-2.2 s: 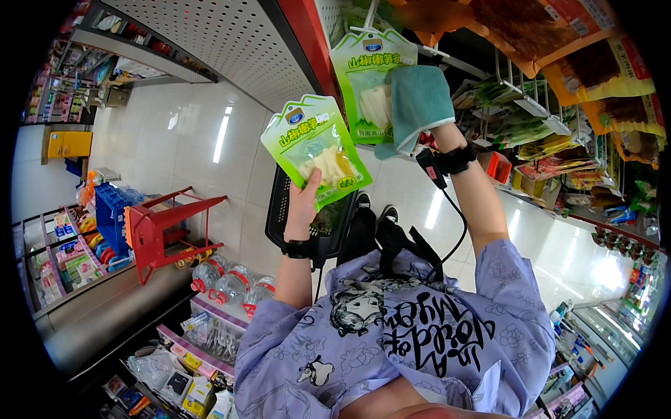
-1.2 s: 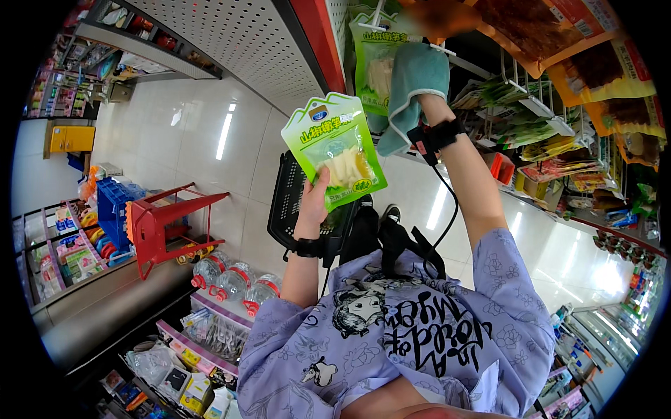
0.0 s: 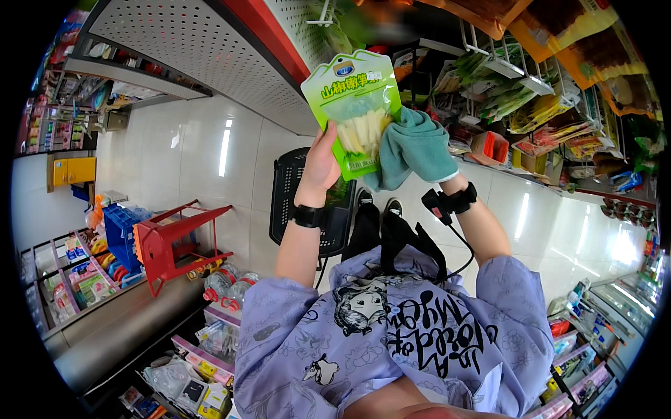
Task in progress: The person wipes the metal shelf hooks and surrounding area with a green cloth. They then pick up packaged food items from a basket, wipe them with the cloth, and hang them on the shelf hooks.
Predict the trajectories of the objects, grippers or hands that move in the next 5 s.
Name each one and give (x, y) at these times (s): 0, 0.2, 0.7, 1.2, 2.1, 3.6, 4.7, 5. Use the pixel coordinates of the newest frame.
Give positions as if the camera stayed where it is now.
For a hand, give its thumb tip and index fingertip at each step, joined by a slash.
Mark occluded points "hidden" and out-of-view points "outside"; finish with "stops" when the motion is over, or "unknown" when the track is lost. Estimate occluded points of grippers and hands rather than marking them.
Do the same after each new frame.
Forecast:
green cleaning cloth: (416, 149) (407, 136) (409, 111) (409, 114) (428, 132) (384, 177) (376, 188) (363, 199)
green bamboo shoot packet: (354, 113) (348, 98) (350, 73) (355, 73) (348, 29) hidden hidden hidden
left hand: (331, 122)/(342, 106) (332, 106)/(315, 88) (347, 95)/(316, 67) (349, 94)/(322, 66) (369, 30)/(311, 16) (298, 229)/(292, 226) (308, 220)/(309, 215) (315, 222)/(316, 221)
right hand: (397, 137)/(394, 124) (386, 127)/(386, 104) (392, 102)/(390, 79) (388, 102)/(389, 79) (427, 144)/(429, 135) (410, 176)/(415, 157) (392, 185)/(392, 175) (363, 199)/(354, 197)

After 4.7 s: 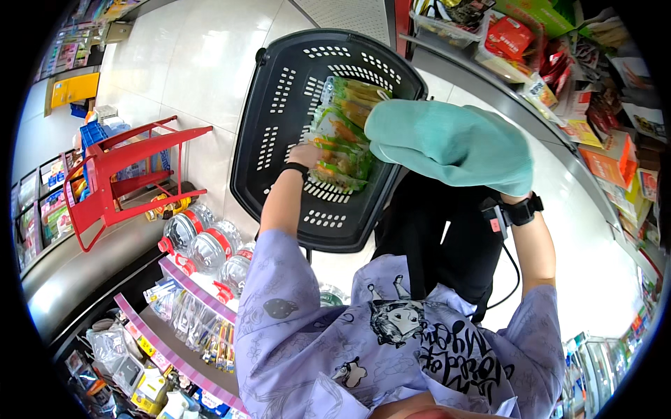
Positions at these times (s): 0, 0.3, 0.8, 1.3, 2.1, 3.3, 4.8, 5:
green cleaning cloth: (449, 145) (451, 169) hidden hidden hidden hidden hidden hidden
left hand: (311, 167)/(315, 158) (307, 187)/(311, 185) unknown
right hand: (480, 149)/(482, 132) (454, 170)/(426, 154) unknown

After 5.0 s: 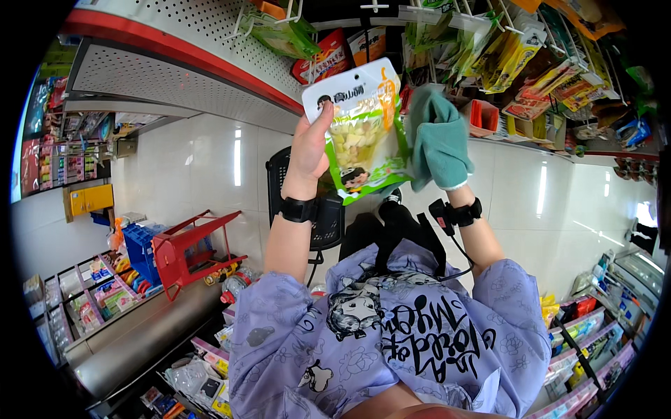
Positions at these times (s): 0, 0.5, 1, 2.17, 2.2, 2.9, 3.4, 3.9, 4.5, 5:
green cleaning cloth: (438, 138) (424, 126) (425, 130) (419, 191) (410, 188) (388, 106) (377, 100) (381, 94) (409, 191) (401, 204)
white, green and orange snack pouch: (359, 131) (392, 171) (370, 175) (347, 141) (344, 138) (316, 63) (315, 55) (321, 41) hidden hidden
left hand: (331, 104)/(344, 93) (367, 128)/(380, 120) (348, 133)/(366, 126) (312, 107)/(327, 98) (310, 105)/(325, 95) (293, 39)/(298, 35) (296, 31)/(298, 28) (308, 40)/(296, 35) (298, 97)/(289, 88) (309, 213)/(306, 210)
right hand: (414, 136)/(421, 116) (388, 123)/(388, 105) (392, 123)/(388, 104) (399, 182)/(393, 161) (393, 180)/(388, 163) (366, 101)/(361, 90) (361, 89)/(358, 81) (366, 90)/(367, 82) (428, 176)/(418, 167) (427, 194)/(420, 188)

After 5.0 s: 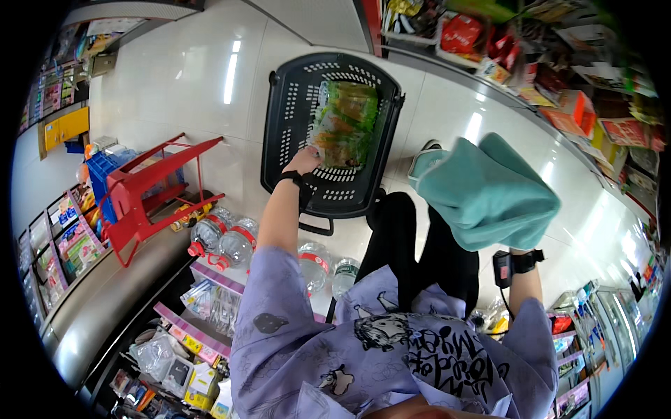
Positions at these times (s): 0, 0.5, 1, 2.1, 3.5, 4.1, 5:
green cleaning cloth: (488, 194) (483, 168) (467, 181) (480, 399) outside (600, 321) (601, 257)
white, green and orange snack pouch: (340, 145) (341, 141) (329, 149) (221, 389) (498, 287) (425, 327) (610, 110)
left hand: (322, 158)/(316, 151) (329, 140)/(331, 131) (321, 150)/(320, 142) (200, 334)/(234, 291) (385, 339)/(426, 255) (355, 353)/(428, 255) unknown
right hand: (532, 197)/(520, 181) (513, 175)/(510, 163) (500, 180)/(491, 162) (398, 390)/(404, 388) outside (568, 308)/(614, 300) (580, 248)/(615, 209)

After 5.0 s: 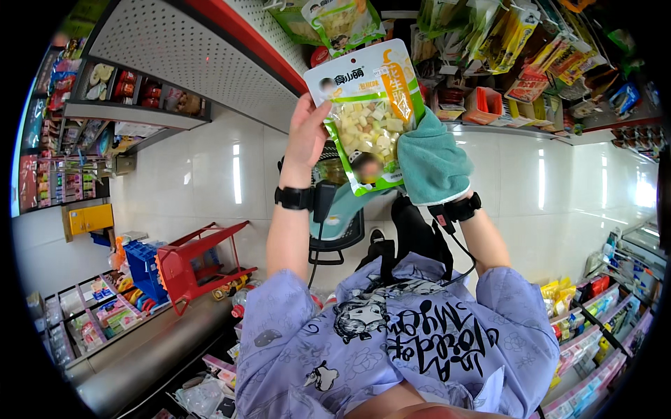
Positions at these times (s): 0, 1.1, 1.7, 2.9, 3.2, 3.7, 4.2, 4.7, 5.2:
green cleaning cloth: (432, 160) (416, 87) (423, 107) (373, 181) (349, 205) (321, 246) (323, 257) (363, 262) (425, 225)
white, green and orange snack pouch: (368, 117) (355, 53) (352, 48) (355, 37) hidden hidden hidden hidden hidden
left hand: (329, 100)/(329, 88) (319, 16)/(315, 14) (327, 22)/(318, 23) (311, 184)/(314, 178) (286, 214)/(286, 201) (265, 250)/(267, 239) (278, 262)/(274, 258) (310, 223)/(309, 214) (332, 208)/(331, 194)
right hand: (414, 164)/(411, 139) (395, 93)/(392, 71) (413, 110)/(407, 90) (416, 165)/(404, 165) (404, 179)/(391, 181) (380, 226)/(376, 221) (368, 265)/(371, 257) (389, 245)/(374, 247) (446, 228)/(437, 226)

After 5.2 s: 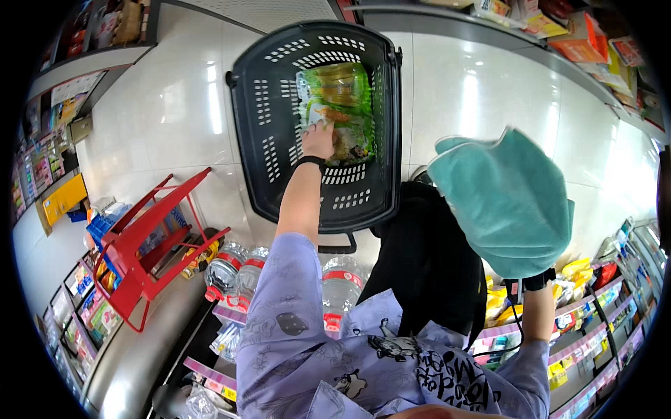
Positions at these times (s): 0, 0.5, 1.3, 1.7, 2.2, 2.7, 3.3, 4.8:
green cleaning cloth: (503, 201) (492, 213) hidden hidden hidden hidden hidden hidden
left hand: (332, 147)/(330, 123) (331, 154)/(332, 147) outside unknown

